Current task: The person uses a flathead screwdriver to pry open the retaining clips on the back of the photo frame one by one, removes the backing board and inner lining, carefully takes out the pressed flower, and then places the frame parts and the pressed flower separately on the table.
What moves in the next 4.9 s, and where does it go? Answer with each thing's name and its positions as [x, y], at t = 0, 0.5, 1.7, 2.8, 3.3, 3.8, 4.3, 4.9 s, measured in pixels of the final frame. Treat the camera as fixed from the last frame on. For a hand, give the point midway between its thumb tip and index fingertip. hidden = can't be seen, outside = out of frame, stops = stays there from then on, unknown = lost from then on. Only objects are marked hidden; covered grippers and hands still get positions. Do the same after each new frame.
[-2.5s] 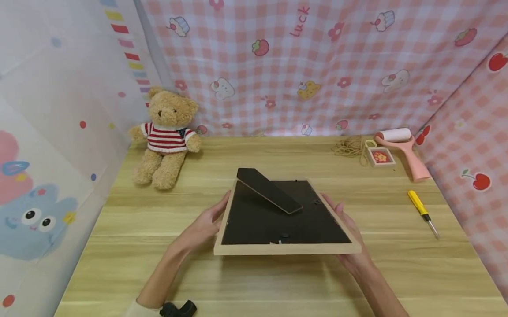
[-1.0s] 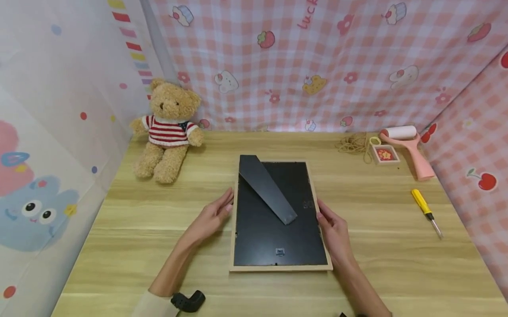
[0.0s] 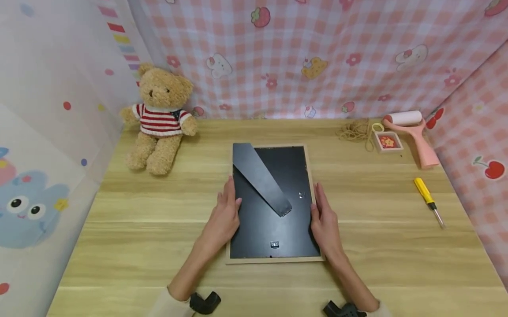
yellow-handled flathead screwdriver: [429, 200] [429, 200] [433, 200] [357, 157] [262, 166] [267, 163] [258, 159] [253, 160]
right hand: [311, 192] [311, 193] [419, 195] [338, 156] [258, 166] [257, 162] [253, 158] [248, 159]

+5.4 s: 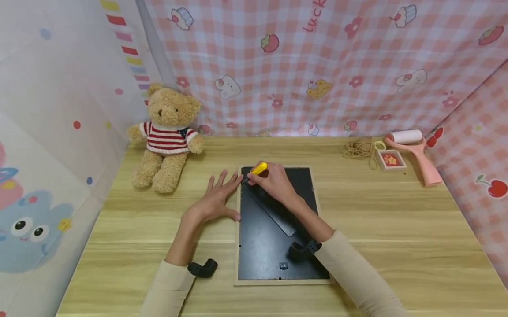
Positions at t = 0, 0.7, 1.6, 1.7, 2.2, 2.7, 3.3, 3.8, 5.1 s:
yellow-handled flathead screwdriver: [255, 173] [252, 171] [255, 173] [252, 172] [244, 171] [249, 168] [270, 231] [264, 240] [241, 234]
right hand: [248, 175] [245, 175] [248, 175] [246, 175] [239, 174] [242, 172] [264, 230] [257, 238] [238, 235]

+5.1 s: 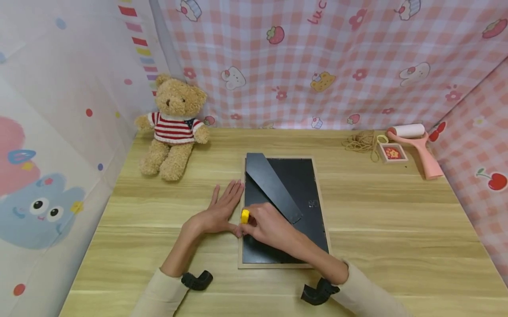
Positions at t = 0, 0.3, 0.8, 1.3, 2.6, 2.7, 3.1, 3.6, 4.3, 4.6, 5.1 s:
wooden photo frame: [283, 210] [283, 210] [284, 211] [285, 213] [296, 199] [298, 200] stops
yellow-handled flathead screwdriver: [245, 221] [266, 203] [327, 156] [322, 156] [366, 212] [368, 218] [370, 228] [364, 198] [281, 190] [271, 191] [270, 190]
left hand: [243, 207] [243, 209] [245, 238] [244, 239] [243, 187] [245, 185] [249, 186] stops
right hand: [242, 222] [260, 201] [311, 157] [311, 160] [356, 213] [356, 219] [358, 229] [346, 189] [278, 186] [267, 188] [265, 187]

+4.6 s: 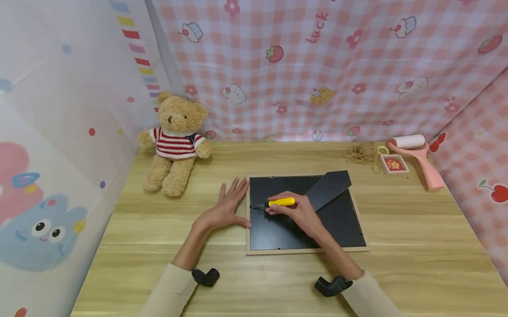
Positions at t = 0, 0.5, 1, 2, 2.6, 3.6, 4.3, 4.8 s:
yellow-handled flathead screwdriver: [273, 203] [272, 203] [265, 200] [268, 197] [259, 197] [261, 193] [254, 196] [344, 156]
right hand: [269, 201] [267, 200] [260, 200] [260, 198] [254, 198] [254, 195] [250, 199] [327, 158]

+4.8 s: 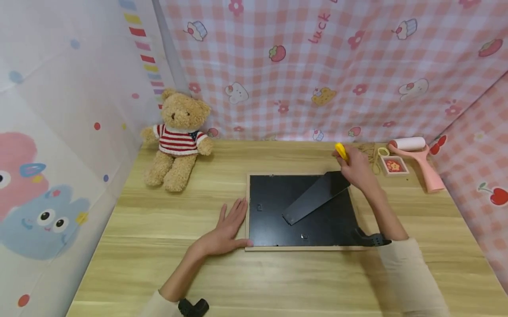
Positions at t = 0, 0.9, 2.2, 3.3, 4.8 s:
yellow-handled flathead screwdriver: [344, 156] [360, 184] [359, 239] [283, 179] [270, 172]
left hand: [249, 219] [235, 206] [257, 182] [256, 193] [255, 194]
right hand: [327, 158] [345, 187] [342, 241] [280, 178] [264, 173]

